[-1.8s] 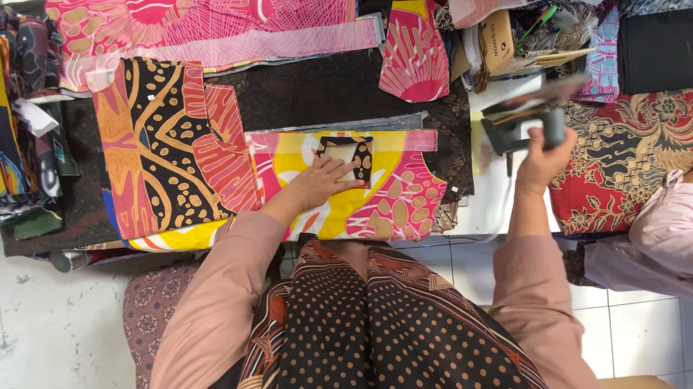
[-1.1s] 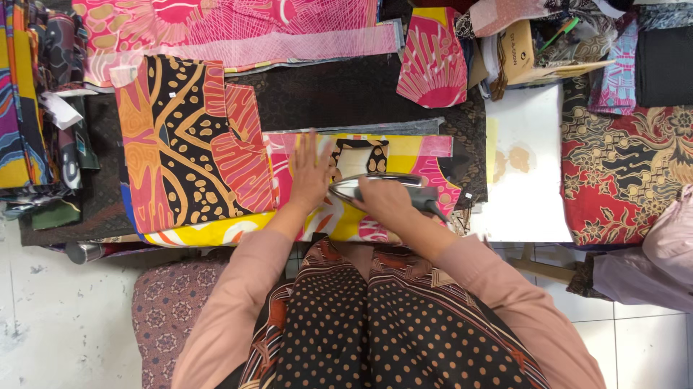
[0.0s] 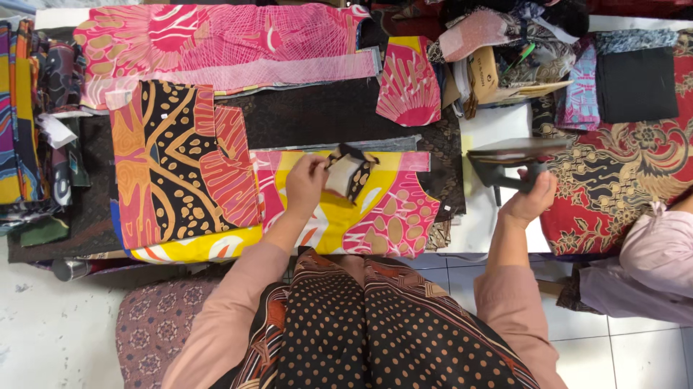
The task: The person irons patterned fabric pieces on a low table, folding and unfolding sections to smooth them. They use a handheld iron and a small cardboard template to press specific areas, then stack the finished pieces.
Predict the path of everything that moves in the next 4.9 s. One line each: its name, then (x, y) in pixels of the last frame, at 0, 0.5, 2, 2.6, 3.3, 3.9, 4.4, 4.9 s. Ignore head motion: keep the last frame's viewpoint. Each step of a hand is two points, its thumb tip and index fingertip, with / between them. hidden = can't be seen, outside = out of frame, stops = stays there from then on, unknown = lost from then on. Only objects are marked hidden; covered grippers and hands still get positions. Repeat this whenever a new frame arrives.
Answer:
small cardboard template: (342, 175) hidden (388, 96) stops
small black and orange fabric pocket piece: (349, 173) (349, 195) (337, 179) (334, 181) (335, 184) (332, 181) stops
left hand: (322, 164)/(323, 161) (340, 201)/(333, 197) (318, 188)/(296, 182) (319, 216)/(318, 204) (323, 197)/(317, 169) (314, 202)/(314, 197) (309, 182)/(300, 182) (322, 199)/(313, 184)
right hand: (548, 172)/(537, 169) (392, 218)/(392, 200) (407, 139)/(417, 129) (360, 214)/(355, 197) (358, 180)/(347, 165) (360, 194)/(357, 186) (346, 168)/(349, 151) (351, 193)/(340, 175)

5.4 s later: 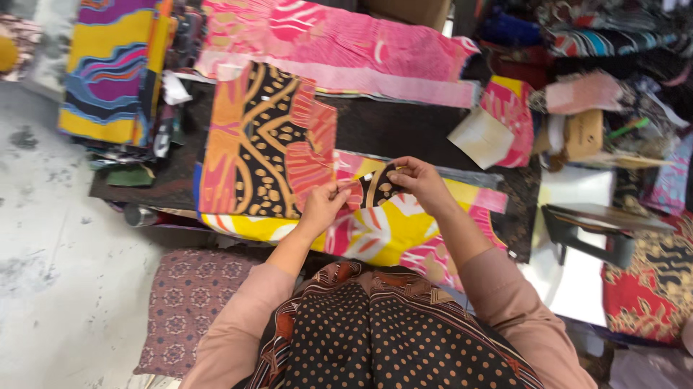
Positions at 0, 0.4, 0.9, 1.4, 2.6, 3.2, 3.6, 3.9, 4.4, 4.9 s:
small black and orange fabric pocket piece: (370, 188) (301, 155) (290, 137) hidden hidden hidden hidden hidden hidden hidden
black, orange and coral batik panel: (265, 143) (265, 143) (257, 136) (275, 129) (284, 166) (98, 51) (126, 52) (126, 52) hidden hidden
yellow and pink leaf-print fabric panel: (352, 221) (352, 221) (352, 221) (352, 221) (352, 221) (352, 221) (356, 185) (369, 191) (380, 219) (373, 198)
left hand: (347, 192)/(351, 187) (293, 183)/(294, 180) (234, 209)/(236, 201) (268, 190)/(270, 186) (256, 221)/(254, 196) (94, 119)/(78, 114) (117, 135)/(58, 137) (308, 181)/(308, 165) (397, 176)/(402, 160) (410, 174)/(406, 168)
right hand: (395, 175)/(392, 167) (304, 129)/(301, 121) (273, 165)/(273, 132) (285, 190)/(285, 173) (305, 144)/(300, 136) (209, 68)/(220, 49) (378, 156)/(381, 143) (456, 198)/(471, 183) (449, 260)/(461, 240) (465, 184)/(479, 166)

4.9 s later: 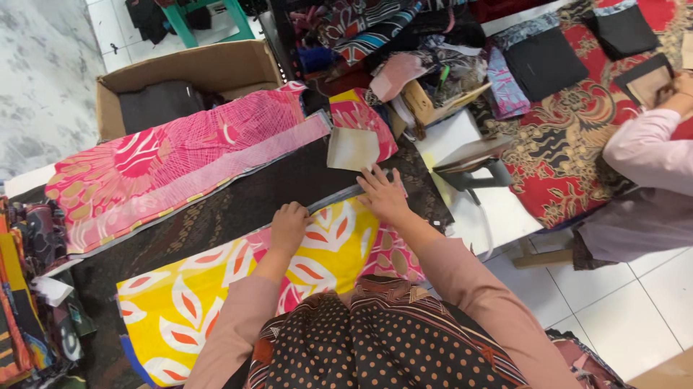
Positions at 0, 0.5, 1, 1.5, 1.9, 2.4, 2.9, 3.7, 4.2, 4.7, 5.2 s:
yellow and pink leaf-print fabric panel: (265, 276) (256, 267) (261, 267) (274, 281) (270, 288) (270, 284) (271, 280) (272, 281) (273, 281) (278, 286) (273, 289)
left hand: (312, 219)/(306, 217) (323, 220)/(319, 215) (342, 216)/(338, 213) (148, 293)/(153, 292) (218, 288)/(231, 258) (347, 243)/(360, 226) (348, 243)/(360, 226) (347, 240)/(359, 221) (315, 251)/(327, 230) (176, 299)/(184, 273) (370, 262)/(363, 235)
right hand: (361, 199)/(361, 179) (372, 204)/(373, 198) (381, 206)/(377, 188) (398, 207)/(392, 202) (413, 214)/(403, 207) (399, 206)/(395, 195) (397, 206)/(397, 201) (399, 202)/(399, 200) (396, 215)/(392, 202) (378, 239)/(382, 210) (375, 236)/(381, 207)

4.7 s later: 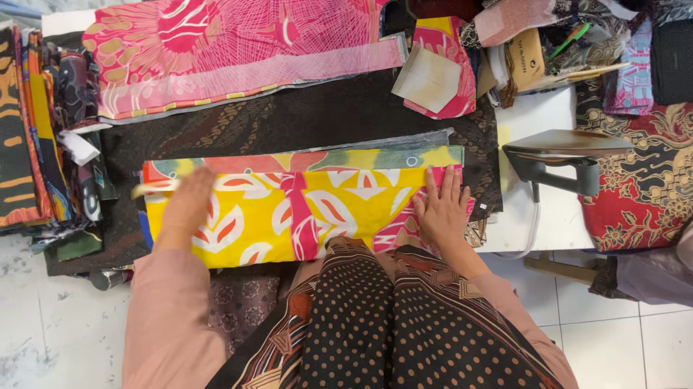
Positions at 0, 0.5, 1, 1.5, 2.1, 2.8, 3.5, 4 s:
clothes iron: (561, 158) (561, 158) (561, 158) (465, 179) (372, 185) (271, 185) (199, 196) (180, 194)
yellow and pink leaf-print fabric panel: (301, 214) (296, 216) (296, 216) (296, 216) (296, 216) (296, 216) (272, 218) (267, 219)
left hand: (199, 197)/(211, 173) (400, 219)/(402, 190) (410, 212)/(407, 178) (396, 212)/(392, 183) (289, 213)/(276, 186) (211, 224)/(201, 197) (137, 200)/(138, 208) (141, 200)/(137, 209)
right hand: (416, 198)/(430, 169) (415, 195)/(431, 165) (536, 191)/(582, 198) (442, 185)/(465, 170) (363, 187)/(382, 171) (263, 196)/(278, 178) (192, 206)/(204, 184) (175, 203)/(183, 182)

